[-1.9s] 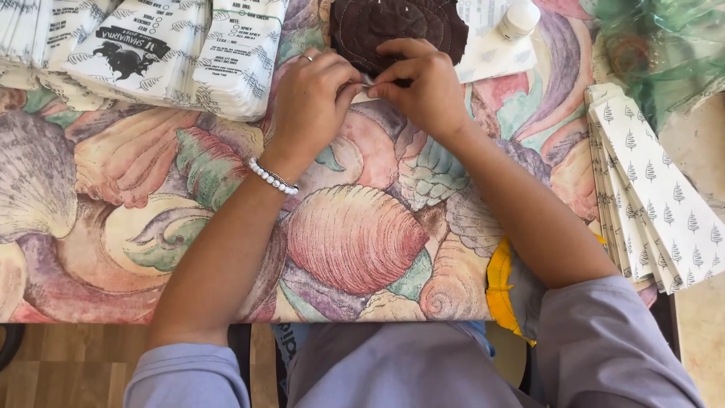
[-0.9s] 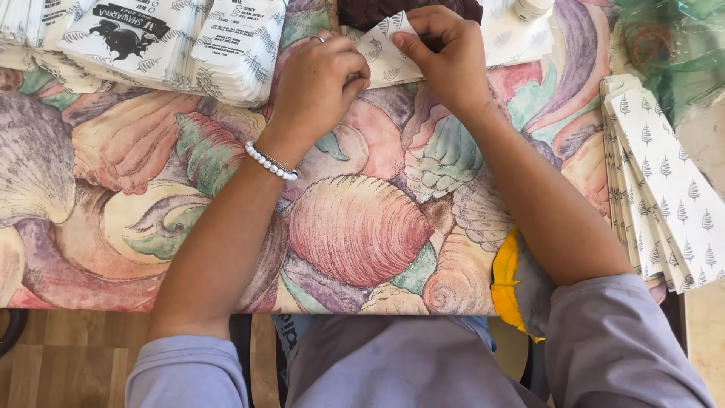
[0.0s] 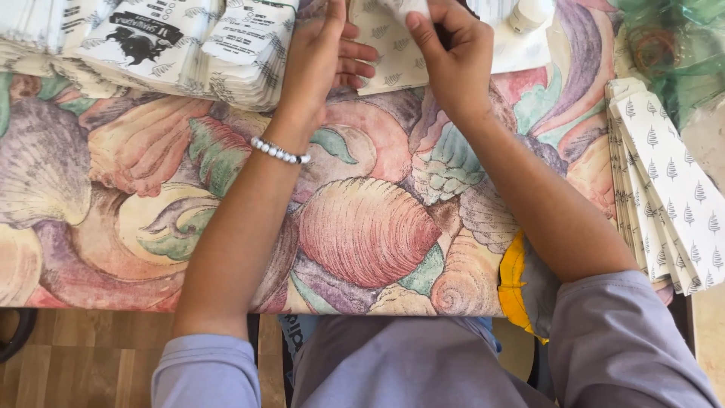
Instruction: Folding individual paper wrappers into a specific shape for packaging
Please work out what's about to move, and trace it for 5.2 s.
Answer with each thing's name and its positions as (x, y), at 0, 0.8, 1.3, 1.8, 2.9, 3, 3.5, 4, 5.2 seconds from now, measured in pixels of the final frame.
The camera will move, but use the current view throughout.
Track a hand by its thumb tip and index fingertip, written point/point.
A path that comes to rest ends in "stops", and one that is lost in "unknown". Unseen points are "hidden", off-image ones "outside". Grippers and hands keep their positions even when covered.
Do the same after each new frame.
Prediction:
white printed paper wrapper: (402, 7) (376, 57) (391, 71) (289, 78) (382, 74) (377, 85) (381, 90) (382, 87) (371, 234)
round dark brown cloth pad: (419, 19) (426, 20) (427, 12) (439, 13) (435, 18) stops
left hand: (344, 0)/(360, 38) (364, 80)/(362, 36) (351, 45)/(349, 38) (230, 88)/(227, 82) (273, 100)/(284, 112) (271, 103)/(279, 110) (285, 113)/(283, 115) (284, 112)/(287, 121) (280, 212)/(277, 178)
right hand: (406, 22)/(404, 27) (417, 38)/(415, 8) (424, 46)/(420, 22) (444, 37)/outside (475, 112)/(531, 38) (478, 113)/(530, 42) (467, 123)/(497, 63) (476, 112)/(518, 50) (369, 143)/(368, 141)

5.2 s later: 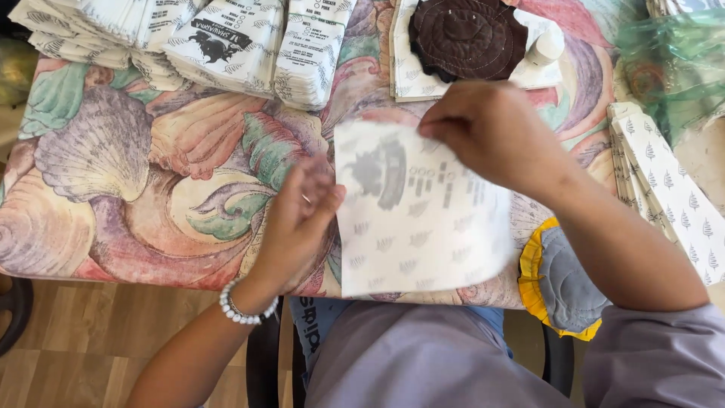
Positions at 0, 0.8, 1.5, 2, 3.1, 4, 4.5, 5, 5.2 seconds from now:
white printed paper wrapper: (419, 210) (400, 218) (397, 221) (394, 224) (404, 220) stops
left hand: (342, 185)/(334, 160) (337, 156)/(339, 159) (329, 160)/(333, 159) (327, 161)/(331, 164) (346, 187)/(357, 156) (353, 181)/(369, 152) (365, 189)/(380, 159) stops
right hand: (422, 129)/(421, 127) (384, 158)/(382, 158) (387, 160)/(375, 160) (385, 164)/(364, 165) (445, 160)/(427, 159) (445, 166)/(409, 158) (438, 167)/(412, 157) (458, 164)/(449, 163) (462, 164)/(456, 163)

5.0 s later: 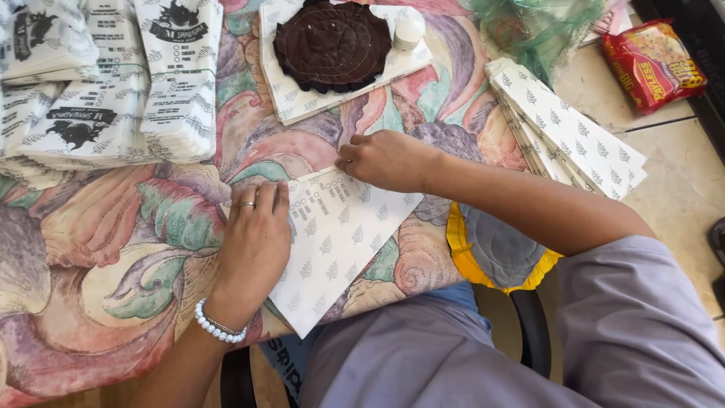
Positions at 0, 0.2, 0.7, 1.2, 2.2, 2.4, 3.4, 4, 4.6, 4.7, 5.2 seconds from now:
white printed paper wrapper: (328, 236) (326, 234) (329, 232) (327, 231) (328, 234) (334, 228) (308, 121) (379, 209) (348, 198) (340, 178) (368, 192)
left hand: (281, 218)/(283, 188) (281, 217)/(282, 188) (278, 219)/(293, 181) (277, 214)/(293, 179) (286, 218)/(283, 185) (289, 215)/(285, 186) (271, 184)/(264, 161) (251, 211)/(262, 181) (271, 201)/(274, 196) (267, 199)/(270, 194) (295, 244)/(299, 239)
right hand: (362, 166)/(355, 167) (366, 165)/(360, 165) (368, 165)/(351, 164) (392, 136)/(374, 146) (351, 173)/(343, 173) (397, 158)/(383, 156) (324, 160)/(325, 137) (377, 185)/(335, 169) (328, 178)/(302, 148) (319, 203)/(316, 193) (344, 260)/(334, 251)

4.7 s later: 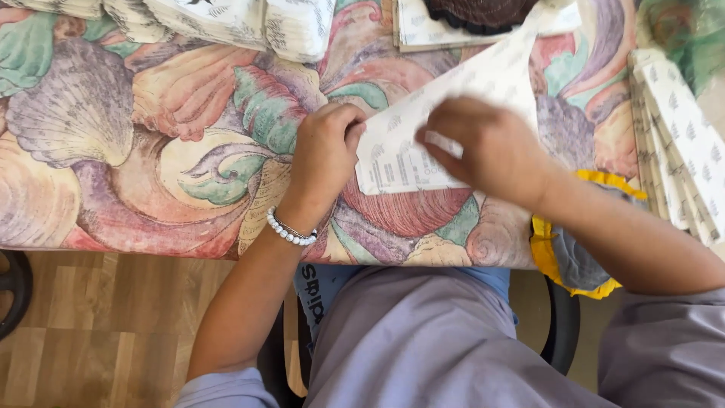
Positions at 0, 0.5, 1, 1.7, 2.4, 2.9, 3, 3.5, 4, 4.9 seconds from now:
white printed paper wrapper: (453, 125) (477, 149) (477, 152) (471, 156) (474, 156) (474, 154) (473, 155) (471, 153) (468, 155) (471, 148)
left hand: (362, 126)/(367, 121) (381, 180)/(385, 177) (385, 191)/(383, 187) (377, 190)/(383, 187) (375, 194)/(379, 188) (376, 188)/(380, 188) (376, 187)/(378, 189) (380, 189)/(394, 180) (378, 189)/(401, 173) (387, 188)/(401, 174)
right hand: (426, 144)/(425, 133) (428, 211)/(418, 199) (429, 195)/(423, 191) (447, 190)/(444, 188) (465, 191)/(464, 188) (485, 189)/(481, 187) (485, 190)/(478, 186) (464, 183)/(456, 183) (490, 185)/(478, 180) (427, 161)/(414, 147)

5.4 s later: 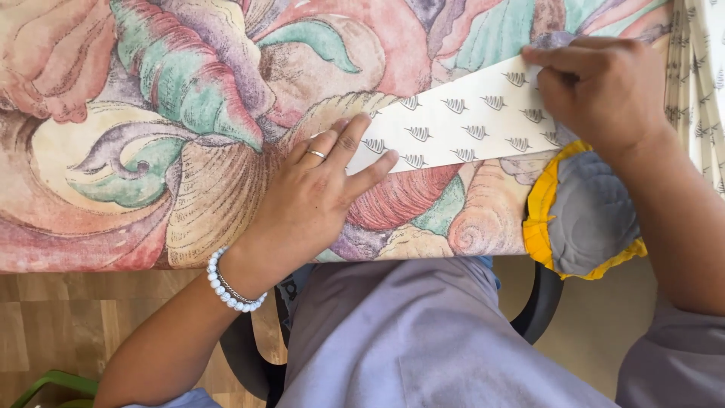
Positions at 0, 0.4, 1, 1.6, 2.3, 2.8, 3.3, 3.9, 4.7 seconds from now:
white printed paper wrapper: (453, 122) (447, 121) (451, 117) (443, 117) (445, 114) (437, 122) outside (724, 80) (724, 80)
left hand: (331, 182)/(391, 155) (343, 181)/(406, 164) (382, 169)/(399, 159) (370, 165)/(399, 148) (365, 170)/(431, 158) (402, 123)/(395, 106) (406, 14)/(392, 34) outside outside
right hand: (552, 56)/(524, 55) (488, 168)/(476, 157) (513, 160)/(502, 152) (494, 93)/(467, 79) (523, 146)/(491, 152) (492, 162)/(489, 143) outside outside outside

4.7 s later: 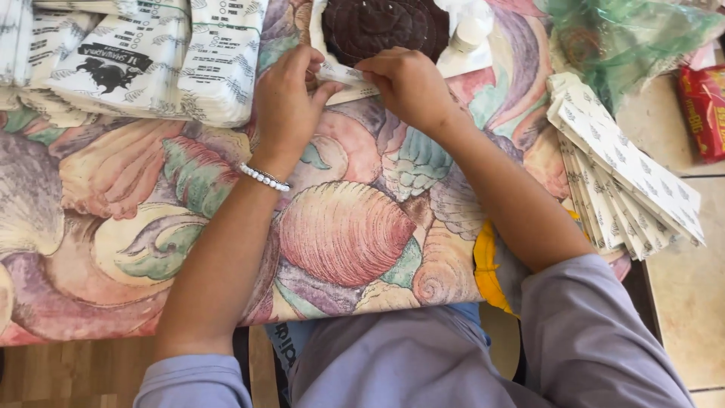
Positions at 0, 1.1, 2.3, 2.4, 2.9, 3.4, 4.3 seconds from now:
white printed paper wrapper: (362, 68) (348, 77) (360, 48) (344, 47) (339, 66) (266, 92) (353, 145)
round dark brown cloth pad: (385, 27) (385, 27) (387, 59) (387, 62) (403, 34) (406, 41) (406, 41)
left hand: (342, 87)/(322, 68) (337, 78)/(335, 77) (312, 24)/(329, 45) (324, 17)/(335, 39) (313, 33)/(289, 49) (147, 116)/(159, 129) (273, 151)/(272, 126)
right hand: (368, 72)/(357, 72) (359, 73)/(355, 48) unknown

